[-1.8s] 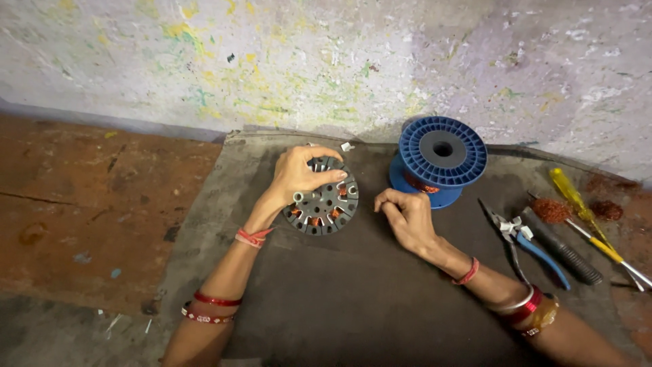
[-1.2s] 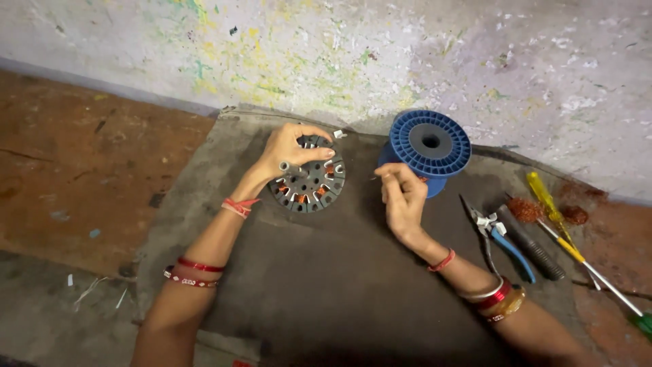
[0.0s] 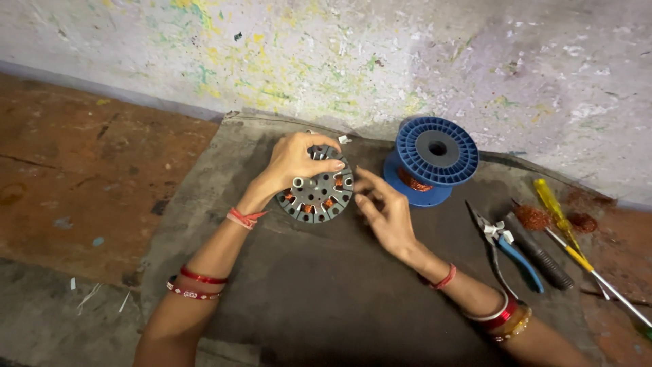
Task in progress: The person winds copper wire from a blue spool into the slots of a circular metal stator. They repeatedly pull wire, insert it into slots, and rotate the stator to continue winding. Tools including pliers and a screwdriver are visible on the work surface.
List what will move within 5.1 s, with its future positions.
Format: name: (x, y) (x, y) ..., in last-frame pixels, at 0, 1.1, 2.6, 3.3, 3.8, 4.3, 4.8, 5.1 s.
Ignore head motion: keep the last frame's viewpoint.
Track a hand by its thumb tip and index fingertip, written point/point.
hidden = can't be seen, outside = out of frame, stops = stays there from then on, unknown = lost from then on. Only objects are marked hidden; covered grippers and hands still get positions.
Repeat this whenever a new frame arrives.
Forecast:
circular metal stator: (316, 187) (315, 189) (311, 185) (315, 189) (302, 179) (305, 180) (312, 183) (315, 187)
thin copper wire strand: (356, 181) (371, 177) (349, 191) (365, 183) (361, 183) (356, 184) (351, 184) (356, 190)
left hand: (340, 166)/(335, 151) (342, 175)/(334, 156) (338, 162)/(324, 143) (346, 171)/(331, 155) (323, 142)/(307, 137) (328, 145)/(311, 137) (340, 159)/(324, 145) (349, 173)/(333, 150)
right hand: (360, 200)/(359, 171) (383, 175)/(378, 180) (354, 196)/(356, 184) (380, 179)/(378, 183) (386, 180)/(383, 184) (350, 223)/(336, 204) (356, 190)/(359, 179) (365, 192)/(369, 188)

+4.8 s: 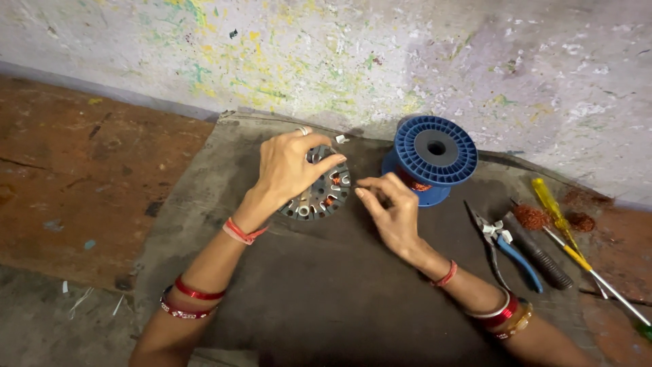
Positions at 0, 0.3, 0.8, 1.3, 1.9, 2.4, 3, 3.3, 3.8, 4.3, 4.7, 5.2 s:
circular metal stator: (313, 185) (317, 189) (313, 183) (309, 180) (310, 181) (317, 186) (325, 190) (318, 187) (312, 182) (306, 176) (307, 176) (313, 179)
thin copper wire strand: (352, 186) (358, 192) hidden hidden hidden (352, 195) (366, 182) (365, 181) hidden hidden hidden hidden
left hand: (342, 159)/(326, 145) (351, 174)/(335, 151) (344, 162)/(327, 142) (333, 152)/(317, 138) (336, 155)/(320, 139) (345, 168)/(331, 149) (355, 177)/(342, 157) (348, 170)/(335, 150) (339, 157)/(323, 139) (327, 146)/(312, 134) (328, 146)/(311, 134) (339, 154)/(323, 137)
right hand: (358, 191)/(361, 180) (366, 193)/(371, 189) (362, 195)/(365, 195) (384, 188)/(384, 191) (354, 228)/(329, 214) (359, 197)/(362, 190) (373, 182)/(376, 182) (378, 179)/(379, 181) (363, 188)/(368, 186) (380, 188)/(383, 190) (355, 226)/(342, 219) (359, 199)/(363, 170)

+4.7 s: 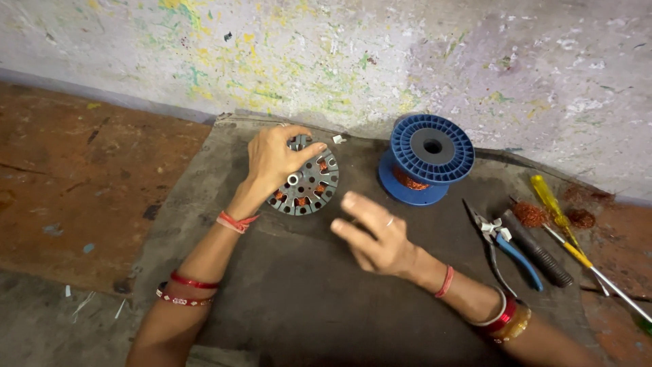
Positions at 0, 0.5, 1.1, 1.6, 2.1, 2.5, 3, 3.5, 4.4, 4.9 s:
circular metal stator: (303, 178) (309, 181) (322, 188) (317, 187) (304, 177) (299, 175) (304, 176) (310, 178) (324, 186) (319, 188)
left hand: (323, 148)/(306, 136) (333, 155)/(318, 139) (347, 177)/(336, 157) (341, 175)/(331, 156) (322, 147)/(309, 134) (317, 145)/(303, 133) (323, 148)/(310, 132) (334, 156)/(322, 137) (348, 181)/(341, 160) (342, 178)/(334, 158)
right hand: (350, 227)/(337, 220) (354, 200)/(358, 171) (372, 180)/(373, 180) (369, 180)/(369, 182) (369, 182)/(370, 184) (376, 181)/(378, 182) (337, 237)/(331, 241) (350, 204)/(347, 181) (367, 185)/(374, 182) (372, 178)/(374, 180)

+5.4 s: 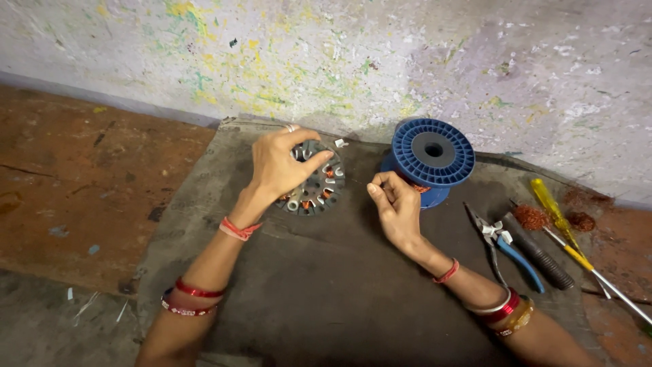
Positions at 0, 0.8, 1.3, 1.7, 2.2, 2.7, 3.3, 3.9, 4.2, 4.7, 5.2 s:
circular metal stator: (309, 179) (311, 179) (312, 180) (312, 182) (320, 185) (326, 189) (316, 184) (305, 173) (302, 171) stops
thin copper wire strand: hidden hidden hidden hidden (357, 184) (365, 184) (358, 191) (396, 202) (421, 210) (401, 234) (401, 244)
left hand: (328, 154)/(315, 139) (333, 157)/(321, 139) (334, 158)/(322, 140) (335, 160)/(324, 143) (343, 171)/(335, 150) (346, 180)/(339, 159) (340, 168)/(331, 150) (321, 147)/(310, 132) (310, 133)/(303, 125) (386, 219)/(374, 208) (389, 246)/(394, 251)
right hand: (371, 185)/(374, 187) (360, 213)/(368, 194) (334, 281)/(322, 276) (352, 232)/(333, 221) (365, 186)/(368, 178) (374, 181)/(376, 179) (365, 192)/(371, 193) (367, 200)/(371, 200) (352, 215)/(356, 212) (324, 303)/(300, 286) (328, 314)/(301, 288)

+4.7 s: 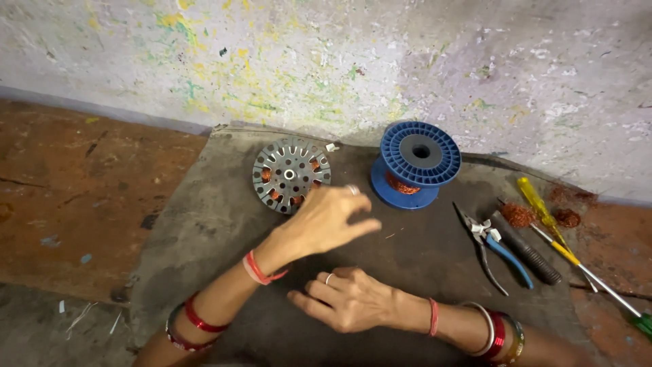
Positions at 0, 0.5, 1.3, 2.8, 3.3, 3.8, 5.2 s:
thin copper wire strand: (390, 236) (391, 245) (343, 308) (381, 220) stops
left hand: (375, 221)/(363, 211) (379, 248)/(384, 252) (327, 302)/(328, 304) (375, 229)/(378, 236) (367, 231)/(369, 236) (367, 230)/(367, 237) (366, 224)/(369, 230)
right hand: (317, 307)/(294, 291) (321, 317)/(294, 292) (411, 164)/(426, 160) (344, 278)/(346, 269) (371, 155)/(407, 132) (423, 195)/(412, 157) (450, 197)/(426, 146)

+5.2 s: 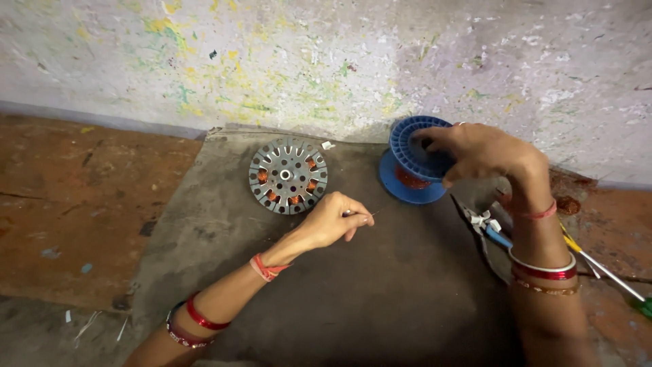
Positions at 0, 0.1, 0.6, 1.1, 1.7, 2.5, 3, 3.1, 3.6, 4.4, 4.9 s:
thin copper wire strand: (378, 213) (378, 213) (376, 209) (377, 210) (377, 209) (381, 200) (372, 214) (370, 210) hidden hidden hidden
left hand: (366, 218)/(369, 224) (367, 218)/(370, 224) (366, 219)/(368, 225) (364, 220)/(365, 226) (365, 219)/(367, 224) (364, 214)/(365, 218) (362, 215)/(364, 220) (363, 216)/(365, 221) (373, 229)/(373, 228) (368, 219)/(368, 214) (362, 207)/(366, 198)
right hand: (450, 187)/(424, 137) (419, 186)/(401, 129) (416, 182)/(415, 137) (430, 180)/(410, 135) (401, 173)/(423, 150) (408, 175)/(402, 133) (385, 155)/(414, 138) (404, 173)/(403, 133) (376, 149)/(405, 117) (426, 172)/(416, 128) (403, 175)/(404, 123)

